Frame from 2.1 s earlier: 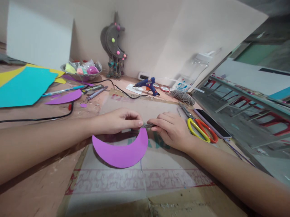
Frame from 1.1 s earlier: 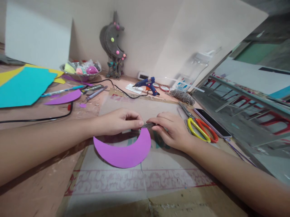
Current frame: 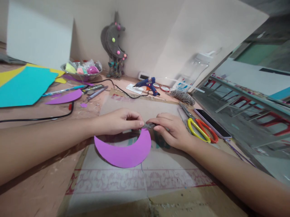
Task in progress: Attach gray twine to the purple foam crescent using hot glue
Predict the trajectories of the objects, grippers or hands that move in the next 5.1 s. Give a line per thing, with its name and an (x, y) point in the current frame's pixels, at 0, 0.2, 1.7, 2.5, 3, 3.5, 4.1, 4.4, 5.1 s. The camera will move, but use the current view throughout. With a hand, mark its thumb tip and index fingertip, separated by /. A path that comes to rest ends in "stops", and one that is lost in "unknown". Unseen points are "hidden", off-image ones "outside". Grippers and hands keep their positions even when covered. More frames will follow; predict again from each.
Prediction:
purple foam crescent: (128, 157) (127, 157) (127, 157) (128, 156) (128, 156) (128, 157) (129, 156) (134, 154) (133, 155)
small craft knife: (151, 125) (151, 125) (151, 124) (151, 125) (151, 126) (150, 126) (151, 124) (159, 124) (160, 128)
right hand: (154, 128)/(147, 124) (153, 128)/(147, 123) (154, 127)/(148, 122) (153, 128)/(148, 122) (152, 129)/(148, 123) (152, 129)/(147, 124) (153, 126)/(148, 123) (151, 127)/(154, 126) (147, 131)/(150, 135)

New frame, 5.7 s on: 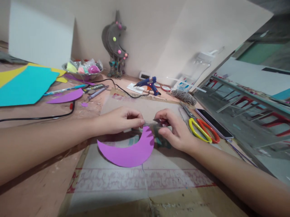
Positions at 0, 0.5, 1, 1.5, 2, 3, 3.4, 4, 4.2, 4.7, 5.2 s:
small craft knife: (159, 123) (151, 125) (151, 125) (151, 125) (150, 125) (151, 125) (151, 126) (153, 124) (152, 125) (150, 126) (150, 126)
right hand: (154, 129)/(154, 122) (152, 127)/(149, 122) (152, 127)/(149, 122) (152, 128)/(148, 123) (151, 129)/(148, 123) (152, 129)/(148, 123) (152, 129)/(148, 122) (153, 127)/(149, 121) (152, 128)/(148, 122) (151, 129)/(147, 123) (151, 129)/(147, 124)

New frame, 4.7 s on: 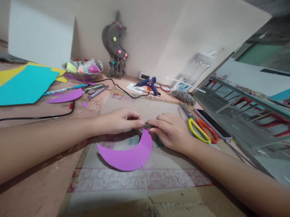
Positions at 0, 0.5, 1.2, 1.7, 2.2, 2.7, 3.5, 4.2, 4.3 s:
purple foam crescent: (130, 160) (130, 160) (138, 143) (144, 135) (142, 141) (136, 143) (138, 144) (138, 128) (137, 127)
small craft knife: (150, 126) (150, 126) (162, 118) (166, 108) (163, 115) (160, 122) (165, 98) (101, 94) (101, 94)
gray twine strand: hidden hidden (144, 113) (143, 117) (145, 112) (145, 116) (145, 116) (142, 100) (142, 99)
left hand: (145, 125)/(140, 131) (145, 125)/(140, 131) (145, 110)/(139, 120) (141, 112)/(142, 116) (145, 110)/(144, 114) (146, 114)/(142, 121) (145, 113)/(140, 121) (138, 100)/(139, 105) (138, 99)/(139, 104)
right hand: (151, 129)/(147, 123) (151, 128)/(147, 124) (150, 121)/(153, 128) (154, 113)/(159, 121) (150, 118)/(153, 125) (148, 123)/(149, 129) (164, 104)/(157, 100) (149, 95)/(151, 104) (150, 106)/(153, 112)

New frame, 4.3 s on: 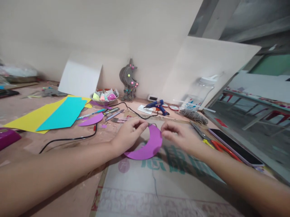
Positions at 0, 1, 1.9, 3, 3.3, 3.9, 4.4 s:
purple foam crescent: (149, 149) (162, 133) (166, 119) (155, 109) (157, 110) (158, 111) (160, 113)
gray twine strand: (152, 124) (150, 133) (146, 129) (142, 126) (145, 127) (156, 132) (159, 131)
left hand: (148, 124)/(149, 128) (152, 129)/(148, 137) (148, 123)/(147, 129) (141, 115)/(140, 123) (142, 116)/(142, 124) (142, 117)/(142, 125) (143, 118)/(143, 126)
right hand: (159, 131)/(162, 135) (167, 140)/(165, 141) (156, 147)/(152, 136) (165, 140)/(158, 130) (160, 137)/(159, 124) (194, 188)/(160, 186) (216, 172)/(195, 182)

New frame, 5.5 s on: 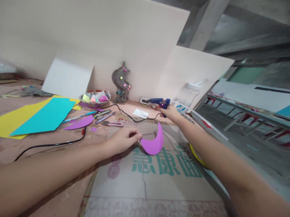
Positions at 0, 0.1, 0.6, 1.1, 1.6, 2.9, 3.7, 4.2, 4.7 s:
purple foam crescent: (155, 145) (155, 144) (151, 144) (150, 145) stops
blue hot glue gun: (159, 102) (166, 101) (172, 137) (166, 141) stops
right hand: (157, 108)/(157, 110) (162, 108)/(160, 110) (167, 142)/(164, 145) (161, 146)/(165, 153) (158, 148)/(159, 146) stops

